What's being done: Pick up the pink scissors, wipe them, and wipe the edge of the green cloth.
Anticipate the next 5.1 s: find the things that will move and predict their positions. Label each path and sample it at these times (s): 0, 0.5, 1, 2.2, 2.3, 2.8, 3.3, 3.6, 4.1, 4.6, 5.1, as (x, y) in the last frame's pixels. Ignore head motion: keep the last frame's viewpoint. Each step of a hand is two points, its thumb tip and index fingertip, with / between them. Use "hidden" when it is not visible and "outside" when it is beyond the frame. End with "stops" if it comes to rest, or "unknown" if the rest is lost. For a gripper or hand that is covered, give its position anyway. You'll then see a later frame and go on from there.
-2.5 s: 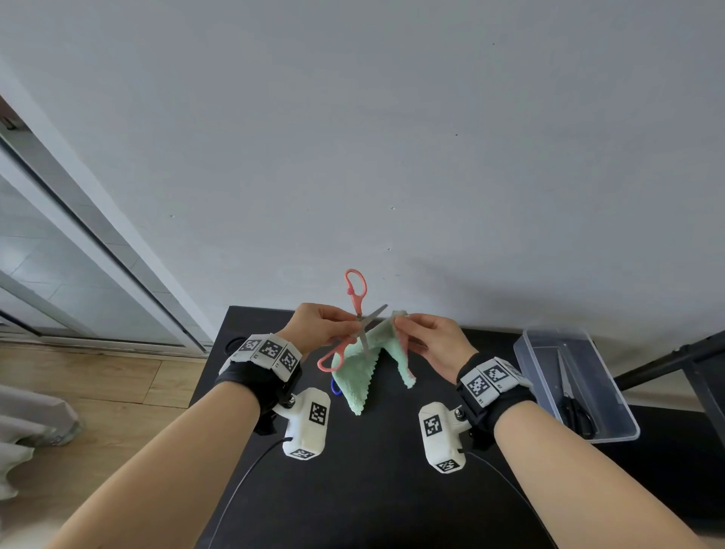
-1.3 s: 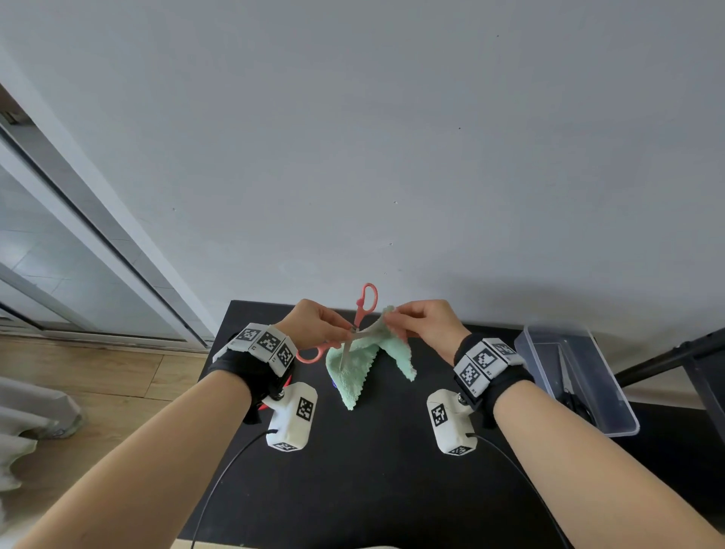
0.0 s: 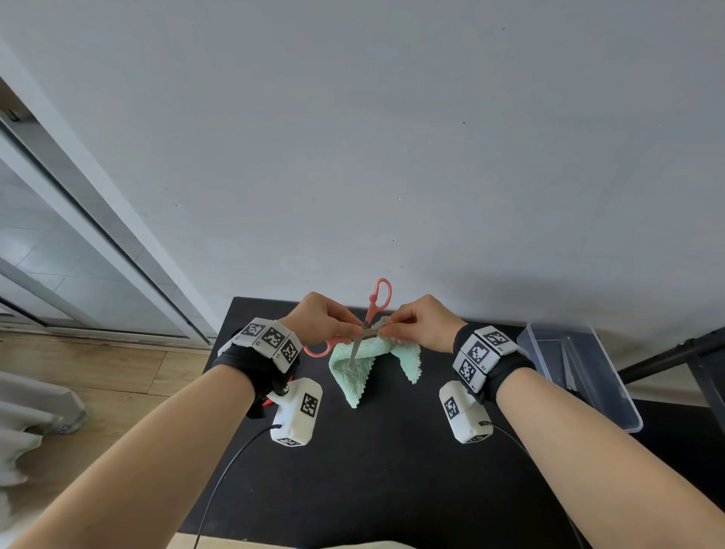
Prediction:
pink scissors: (362, 332) (348, 328) (365, 327) (357, 328) (354, 327) (354, 319) (356, 318) (358, 323) (371, 342) (369, 331) (366, 326)
green cloth with pink backing: (368, 358) (382, 352) (364, 360) (374, 355) (375, 355) (377, 354) (378, 353) (381, 352) (369, 361) stops
left hand: (361, 331)/(363, 330) (348, 327)/(349, 326) (363, 329)/(363, 326) (356, 327)/(355, 329) (353, 326)/(351, 328) (342, 337)/(351, 320) (354, 319)/(347, 321) (354, 321)/(348, 326) (364, 339)/(358, 340) (357, 320)/(359, 317) (364, 314)/(364, 319)
right hand: (380, 331)/(380, 332) (406, 320)/(407, 324) (373, 330)/(370, 325) (399, 327)/(404, 332) (402, 327)/(407, 336) (407, 322)/(409, 332) (409, 320)/(411, 331) (414, 309)/(411, 313) (371, 327)/(369, 327) stops

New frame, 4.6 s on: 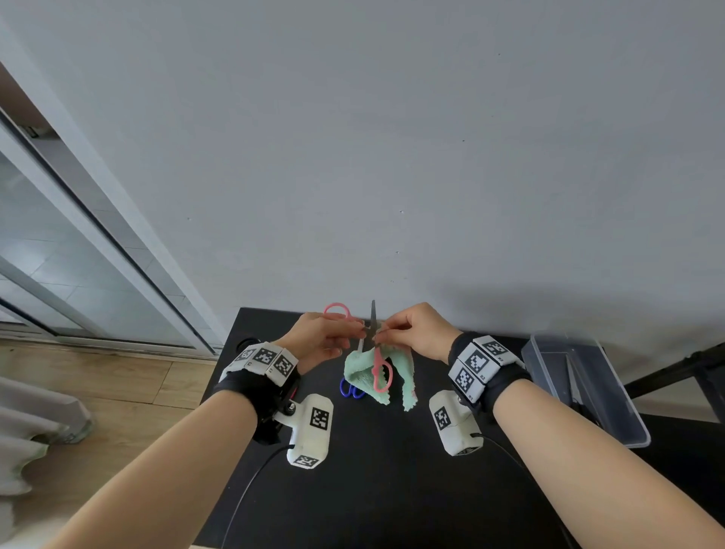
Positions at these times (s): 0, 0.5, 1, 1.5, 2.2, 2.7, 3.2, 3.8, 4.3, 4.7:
pink scissors: (373, 341) (370, 336) (345, 324) (361, 327) (363, 332) (359, 313) (365, 314) (362, 317) (365, 317) (370, 316)
green cloth with pink backing: (375, 370) (378, 368) (393, 360) (371, 372) (376, 373) (372, 365) (367, 362) (368, 366) (393, 350) (367, 365)
left hand: (361, 330)/(363, 327) (368, 324)/(368, 329) (344, 310)/(345, 314) (366, 328)/(365, 326) (363, 333)/(361, 331) (354, 313)/(357, 310) (364, 316)/(366, 315) (356, 317)/(356, 315) (365, 317)/(368, 314) (371, 322)/(373, 320)
right hand: (374, 337)/(374, 335) (376, 333)/(375, 336) (404, 325)/(413, 341) (368, 329)/(366, 332) (379, 347)/(382, 350) (389, 323)/(381, 323) (374, 316)/(370, 324) (387, 315)/(381, 321) (397, 303)/(390, 307) (378, 314)/(374, 313)

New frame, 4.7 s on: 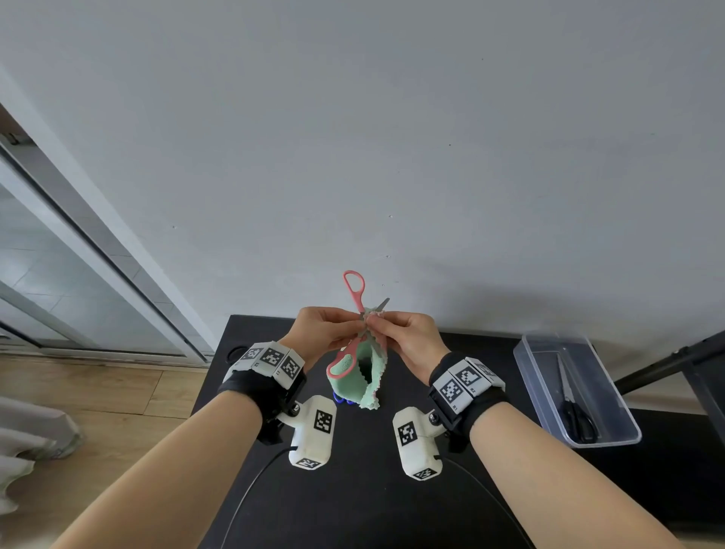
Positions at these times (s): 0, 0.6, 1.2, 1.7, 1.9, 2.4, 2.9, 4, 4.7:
pink scissors: (361, 321) (345, 352) (356, 343) (359, 339) (357, 342) (326, 344) (331, 324) (344, 317) (351, 329)
green cloth with pink backing: (359, 371) (385, 352) (371, 369) (380, 374) (379, 375) (389, 372) (379, 376) (375, 381) (385, 421)
left hand: (362, 328)/(364, 325) (347, 355)/(347, 353) (354, 349)/(353, 348) (357, 341)/(358, 341) (355, 344)/(356, 345) (323, 343)/(325, 345) (333, 324)/(334, 322) (338, 316)/(338, 311) (314, 322)/(317, 322)
right hand: (370, 320)/(366, 319) (410, 302)/(408, 303) (364, 342)/(361, 338) (363, 343)/(362, 340) (362, 344)/(363, 339) (392, 345)/(394, 344) (382, 355)/(373, 345) (366, 332)/(359, 354) (374, 347)/(372, 358)

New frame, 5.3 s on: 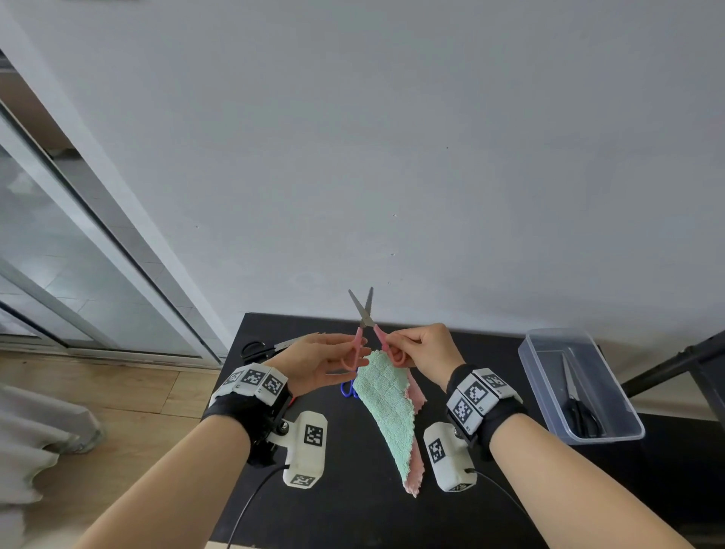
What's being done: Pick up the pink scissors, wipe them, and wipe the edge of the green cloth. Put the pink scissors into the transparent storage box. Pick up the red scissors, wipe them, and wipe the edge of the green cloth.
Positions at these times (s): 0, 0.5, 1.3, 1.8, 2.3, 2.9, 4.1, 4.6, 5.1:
pink scissors: (368, 326) (364, 325) (388, 324) (519, 359) (587, 389) (564, 399) stops
left hand: (355, 349)/(367, 346) (360, 347)/(373, 339) (386, 343)/(394, 338) (479, 376)/(482, 374) (546, 396)/(541, 392) (551, 395)/(536, 383) (321, 379)/(326, 375) (246, 386)/(253, 382) (246, 382)/(251, 373)
right hand: (384, 337)/(381, 343) (374, 332)/(370, 334) (382, 346)/(387, 330) (513, 376)/(517, 358) (585, 400)/(589, 402) (570, 405)/(579, 410) (377, 381)/(382, 374) (294, 388)/(303, 381) (297, 381)/(311, 371)

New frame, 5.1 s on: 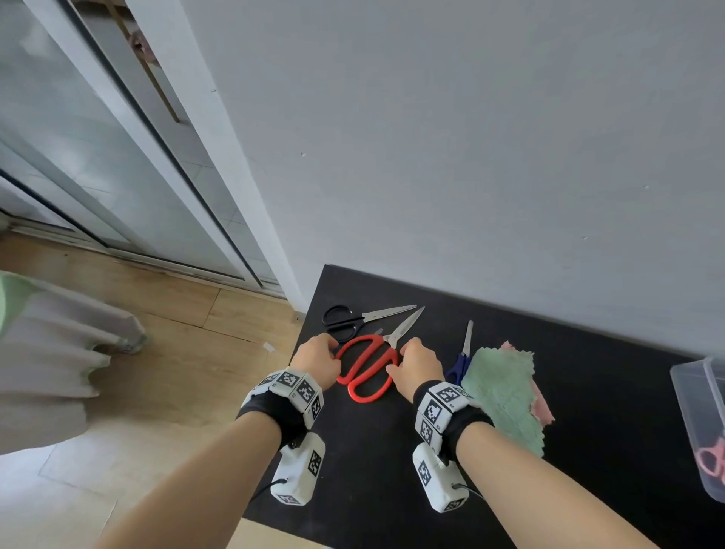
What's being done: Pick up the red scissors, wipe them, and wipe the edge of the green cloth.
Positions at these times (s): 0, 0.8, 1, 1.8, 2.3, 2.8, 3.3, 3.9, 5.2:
green cloth with pink backing: (506, 393) (506, 393) (506, 393) (506, 393) (506, 393) (506, 393) (506, 393) (507, 405) (560, 411)
large red scissors: (385, 344) (413, 347) (449, 345) (545, 359) (551, 350) (525, 369) (482, 382) (465, 400) (515, 369)
left hand: (331, 357)/(333, 343) (370, 384)/(372, 372) (411, 377)/(408, 366) (474, 353)/(474, 349) (516, 346)/(503, 344) (527, 365)/(530, 366) (483, 381)/(484, 380) (470, 399)/(462, 392) (523, 368)/(517, 368)
right hand: (390, 363)/(404, 353) (423, 373)/(421, 362) (454, 373)/(452, 359) (568, 394)/(552, 375) (566, 389)/(550, 371) (541, 406)/(528, 391) (529, 418)/(533, 406) (535, 429)/(539, 428) (577, 374)/(557, 360)

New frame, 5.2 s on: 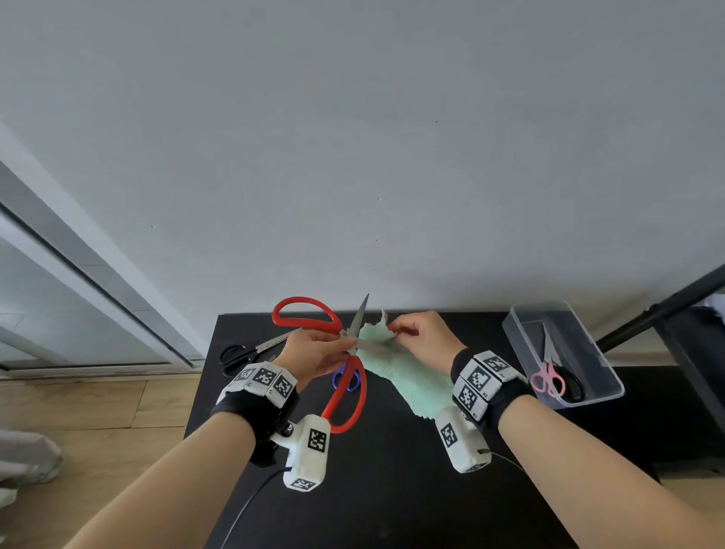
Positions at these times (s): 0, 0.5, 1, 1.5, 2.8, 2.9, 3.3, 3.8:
green cloth with pink backing: (403, 370) (399, 364) (401, 367) (396, 373) (397, 369) (398, 370) (398, 366) (390, 358)
large red scissors: (349, 343) (357, 327) (359, 326) (357, 325) (364, 322) (364, 321) (345, 314) (344, 308)
left hand: (354, 340)/(354, 344) (362, 330)/(357, 331) (364, 328)/(359, 329) (360, 326)/(355, 326) (369, 322)/(362, 321) (368, 322)/(361, 322) (348, 311)/(343, 310) (344, 307)/(346, 307)
right hand: (396, 335)/(383, 330) (371, 320)/(375, 328) (361, 331)/(363, 333) (377, 331)/(379, 336) (370, 325)/(373, 334) (372, 327)/(378, 337) (394, 329)/(396, 338) (385, 311)/(377, 312)

